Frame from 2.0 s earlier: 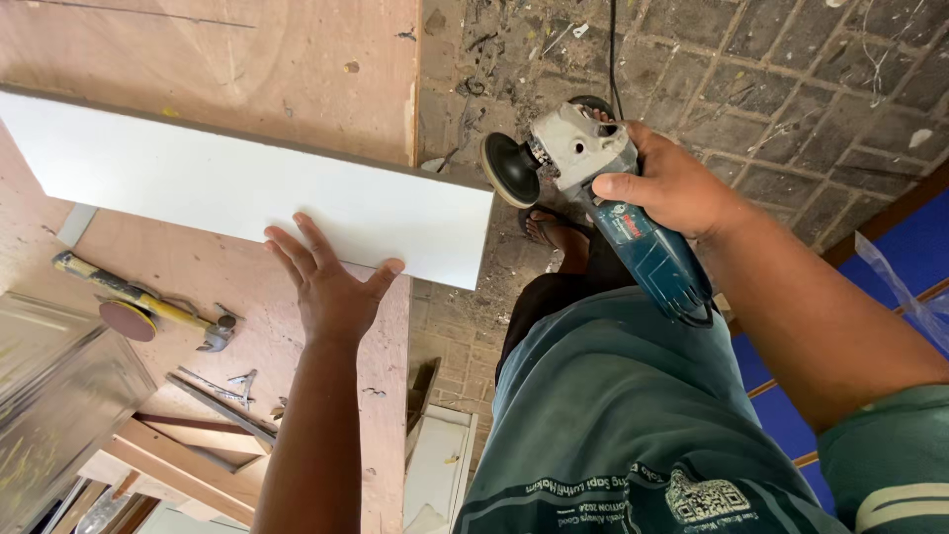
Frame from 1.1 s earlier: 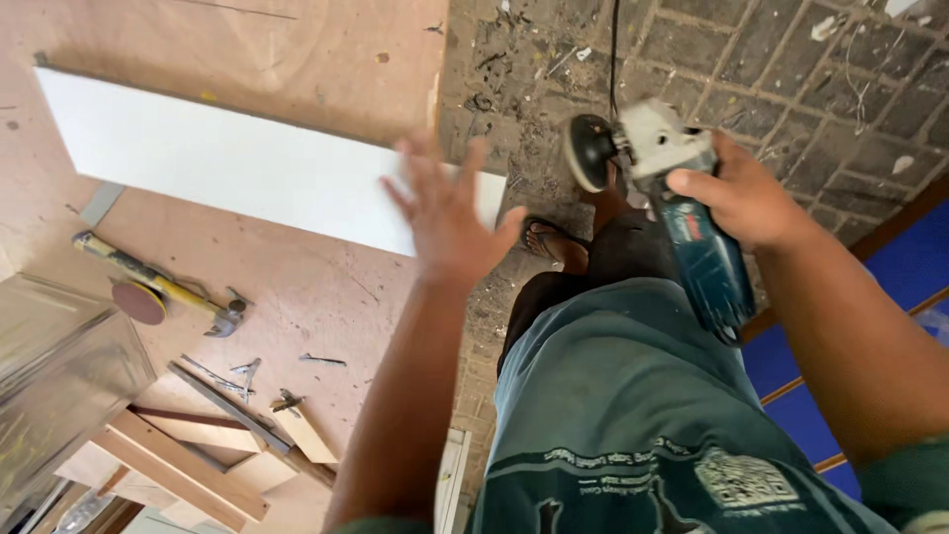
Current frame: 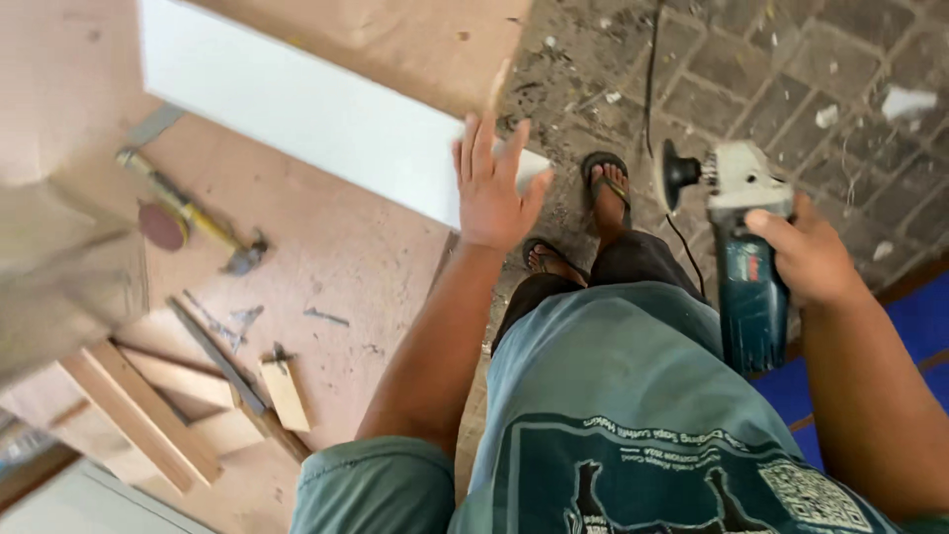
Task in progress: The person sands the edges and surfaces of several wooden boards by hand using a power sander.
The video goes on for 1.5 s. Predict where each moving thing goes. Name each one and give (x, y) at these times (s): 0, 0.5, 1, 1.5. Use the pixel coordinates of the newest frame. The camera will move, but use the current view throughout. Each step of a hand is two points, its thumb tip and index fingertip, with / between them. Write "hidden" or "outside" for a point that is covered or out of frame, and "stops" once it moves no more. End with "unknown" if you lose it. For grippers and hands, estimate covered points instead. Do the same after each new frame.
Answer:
white laminated wooden board: (329, 116) (345, 137) (313, 146) (396, 171)
blue angle grinder with sanding disc: (744, 245) (821, 209) (858, 194) (758, 313)
left hand: (547, 170)/(526, 126) (482, 233)/(497, 243) (406, 250)/(413, 236) (349, 297)/(359, 305)
right hand: (751, 214)/(794, 186) (824, 188)/(795, 164) (869, 164)/(826, 153) (774, 299)/(750, 265)

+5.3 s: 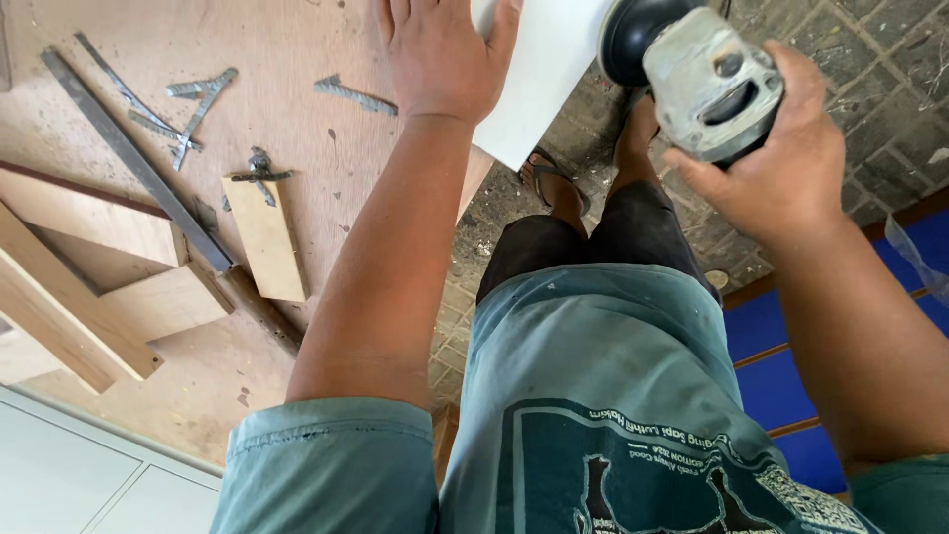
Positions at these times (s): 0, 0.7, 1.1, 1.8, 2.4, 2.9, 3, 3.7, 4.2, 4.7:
blue angle grinder with sanding disc: (704, 89) (651, 154) (606, 196) outside outside (687, 112) (704, 90) outside outside outside
left hand: (509, 0)/outside outside outside (512, 1)/outside outside outside outside outside outside outside
right hand: (680, 157)/(776, 51) (640, 209)/(693, 133) (604, 252)/(648, 160) (784, 34)/outside outside (693, 181)/(753, 56) (703, 165)/(775, 32) outside outside outside

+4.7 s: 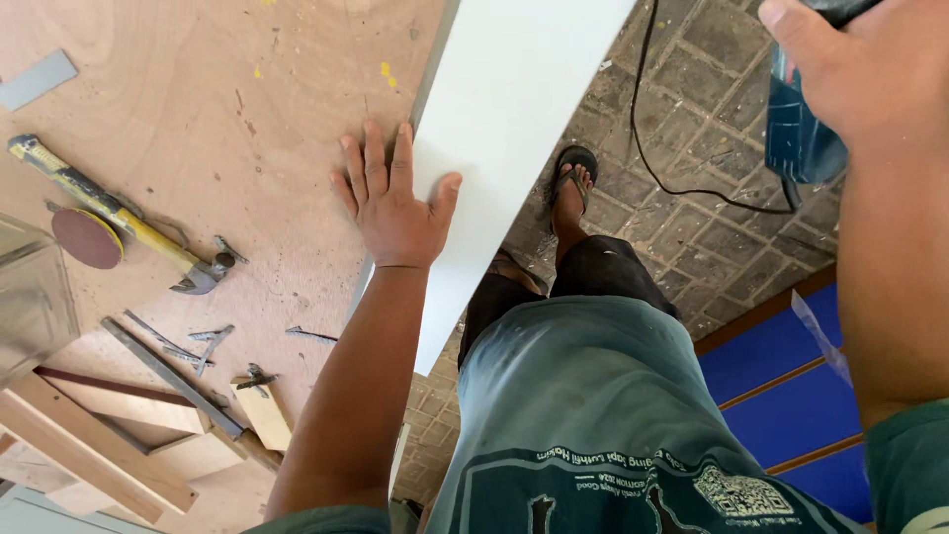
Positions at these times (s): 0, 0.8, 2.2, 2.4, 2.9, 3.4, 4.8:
white laminated wooden board: (507, 111) (507, 111) (507, 111) (507, 111) (507, 111) (561, 91) outside
blue angle grinder with sanding disc: (804, 96) (760, 50) (830, 71) (821, 71) (786, 192) (891, 42) (796, 8)
left hand: (455, 172)/(402, 127) (455, 172)/(401, 127) (451, 169)/(398, 125) (452, 170)/(399, 126) (466, 87)/(427, 35) outside outside
right hand: (773, 14)/(821, 73) (720, 107)/outside (795, 6)/outside (778, 79)/(880, 11) (841, 139)/(883, 127) outside outside

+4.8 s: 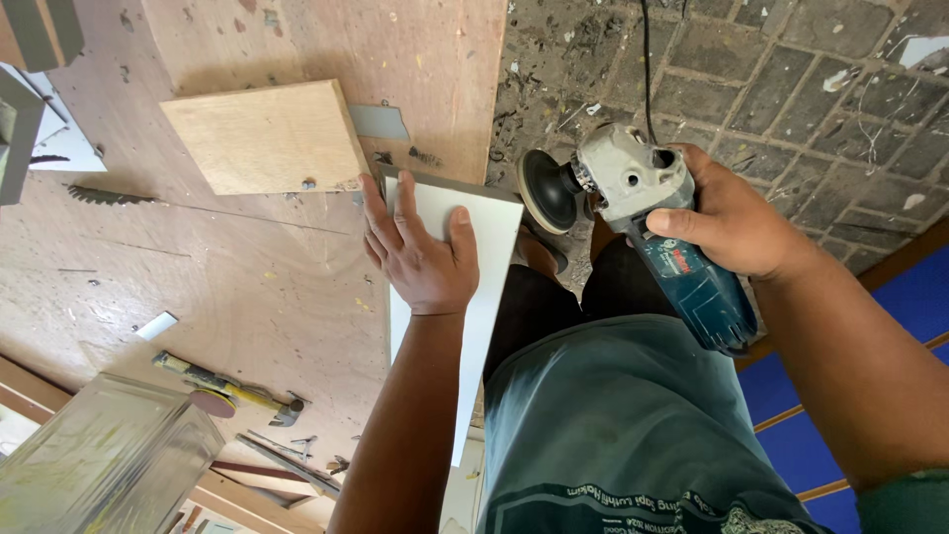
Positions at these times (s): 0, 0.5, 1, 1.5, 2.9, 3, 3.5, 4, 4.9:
white laminated wooden board: (452, 311) (452, 311) (452, 311) (452, 311) (458, 306) (462, 297) (455, 307) (354, 412) (341, 324)
blue angle grinder with sanding disc: (652, 230) (648, 224) (647, 222) (647, 225) (813, 272) (835, 241) (943, 195) outside (711, 459)
left hand: (455, 208)/(403, 177) (455, 208)/(404, 176) (455, 209)/(404, 177) (455, 210)/(404, 178) (431, 463)/(422, 485) (455, 477)/(479, 474) (445, 426)/(457, 409) (309, 493)/(323, 451) (263, 333)/(238, 345)
right hand: (655, 218)/(649, 157) (650, 215)/(645, 150) (647, 214)/(643, 152) (650, 218)/(644, 158) (836, 236)/(776, 229) (860, 203)/(795, 198) outside/(881, 148) outside/(932, 297) (707, 471)/(751, 437)

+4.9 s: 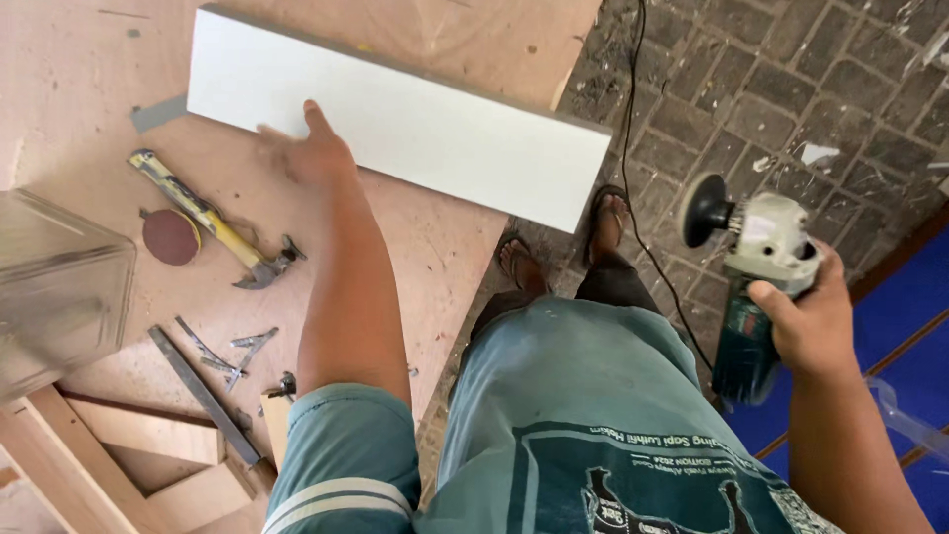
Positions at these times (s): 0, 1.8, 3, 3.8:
white laminated wooden board: (397, 119) (440, 122) stops
blue angle grinder with sanding disc: (759, 282) (671, 202) (690, 155) (638, 243)
right hand: (759, 286)/(797, 246) (666, 250)/(705, 178) (675, 193)/(724, 124) (649, 290)/(671, 214)

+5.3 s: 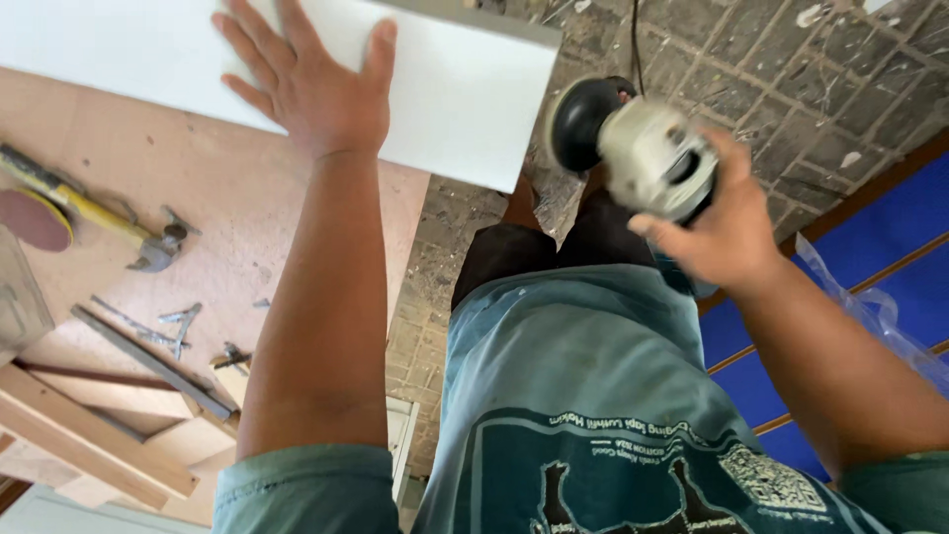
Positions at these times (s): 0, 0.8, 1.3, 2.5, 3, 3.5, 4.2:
white laminated wooden board: (274, 74) (274, 74) (274, 74) (274, 74) (274, 74) (203, 118) (283, 202)
blue angle grinder with sanding disc: (655, 160) (685, 80) (681, 73) (681, 52) (845, 97) outside (866, 158)
left hand: (385, 20)/outside (388, 26)/outside (388, 27)/outside (385, 30)/outside (393, 126)/(319, 136) (429, 207)/(433, 202) (410, 355)/(388, 334)
right hand: (641, 223)/(702, 130) (686, 91)/(715, 5) (679, 79)/outside (679, 52)/outside (851, 68)/(889, 10) outside (882, 136)/(864, 72)

